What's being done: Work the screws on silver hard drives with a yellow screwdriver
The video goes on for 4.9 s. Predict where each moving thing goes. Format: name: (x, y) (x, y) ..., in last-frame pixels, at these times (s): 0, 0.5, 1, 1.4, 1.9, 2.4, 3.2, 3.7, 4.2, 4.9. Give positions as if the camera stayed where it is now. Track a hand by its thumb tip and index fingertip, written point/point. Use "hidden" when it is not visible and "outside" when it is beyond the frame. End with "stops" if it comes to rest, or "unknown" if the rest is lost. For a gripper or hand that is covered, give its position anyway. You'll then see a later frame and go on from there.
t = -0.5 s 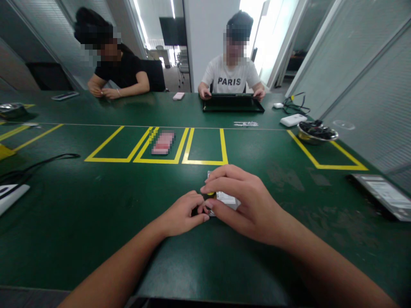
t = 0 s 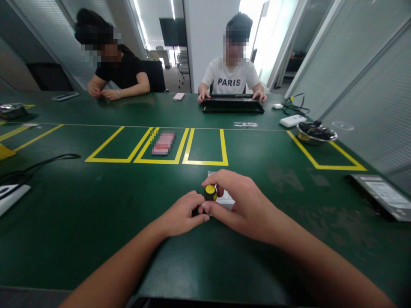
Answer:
yellow and black screwdriver: (210, 194) (259, 191) (270, 180) (257, 181) (257, 183) (262, 184) stops
right hand: (209, 205)/(204, 189) (254, 199)/(250, 177) (267, 184)/(270, 181) (258, 193)/(254, 188) (256, 197)/(251, 191) (259, 199)/(255, 189) (262, 195)/(256, 185) (313, 198)/(326, 206) (355, 183)/(346, 179) (357, 197)/(359, 199)

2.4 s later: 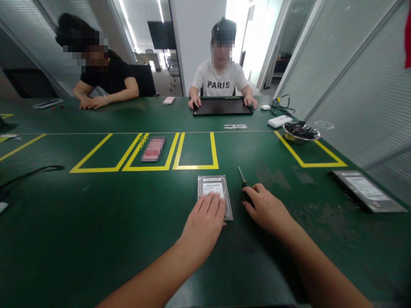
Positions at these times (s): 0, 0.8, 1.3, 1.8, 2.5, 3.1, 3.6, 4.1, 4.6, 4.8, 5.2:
right hand: (246, 201)/(244, 191) (249, 198)/(244, 187) (297, 197)/(309, 204) (335, 180)/(328, 176) (338, 192)/(340, 194) (361, 206)/(346, 199) (359, 206)/(346, 201) (362, 204)/(350, 201) (361, 199)/(354, 202) (347, 192)/(344, 196) (278, 185)/(278, 189)

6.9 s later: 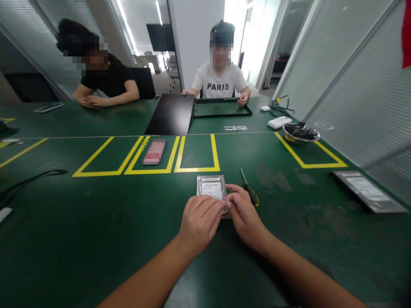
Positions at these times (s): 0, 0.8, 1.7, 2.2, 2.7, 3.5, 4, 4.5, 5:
left hand: (220, 212)/(224, 205) (217, 213)/(221, 213) (217, 210)/(221, 211) (220, 213)/(224, 211) (227, 221)/(231, 219) (229, 218)/(229, 219) stops
right hand: (229, 202)/(225, 206) (226, 206)/(222, 206) (233, 198)/(229, 200) (237, 194)/(234, 196) (245, 195)/(245, 193) (243, 197)/(245, 192) stops

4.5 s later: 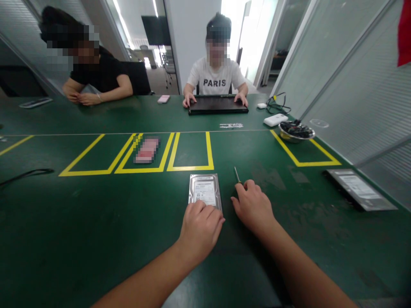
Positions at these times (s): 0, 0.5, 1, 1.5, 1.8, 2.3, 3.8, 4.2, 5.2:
yellow and black screwdriver: (239, 181) (239, 181) (239, 181) (239, 183) (242, 186) (254, 196) hidden hidden hidden
right hand: (235, 196)/(238, 192) (235, 196)/(238, 192) (236, 196)/(238, 192) (243, 197)/(240, 191) (245, 189)/(242, 182) (262, 177)/(262, 168) (232, 201)/(226, 185) (226, 209)/(216, 195) (225, 205)/(231, 208)

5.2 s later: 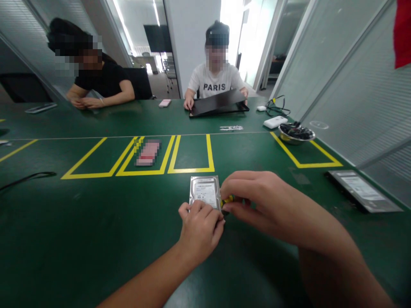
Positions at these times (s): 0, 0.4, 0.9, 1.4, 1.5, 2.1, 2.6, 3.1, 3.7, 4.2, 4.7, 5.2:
yellow and black screwdriver: (227, 203) (230, 202) (227, 202) (227, 197) (227, 196) (229, 193) (231, 195) (231, 194) (230, 194) (231, 194) (231, 192) (233, 189)
right hand: (226, 205)/(232, 209) (228, 206)/(233, 208) (225, 210)/(225, 208) (228, 203)/(225, 201) (228, 202)/(225, 199) (229, 200)/(225, 196) (230, 202)/(227, 198) (231, 201)/(228, 198) (231, 200)/(229, 197) (231, 200)/(230, 197) (232, 194)/(229, 190) (232, 190)/(230, 185)

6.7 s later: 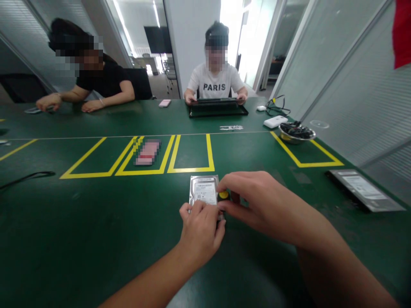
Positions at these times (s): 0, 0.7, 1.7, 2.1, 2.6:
yellow and black screwdriver: (223, 198) (224, 203) (223, 208) (225, 208) (227, 204)
right hand: (222, 203)/(223, 203) (224, 204)/(225, 209) (227, 205)/(224, 211) (233, 205)/(226, 210) (226, 207)/(228, 211)

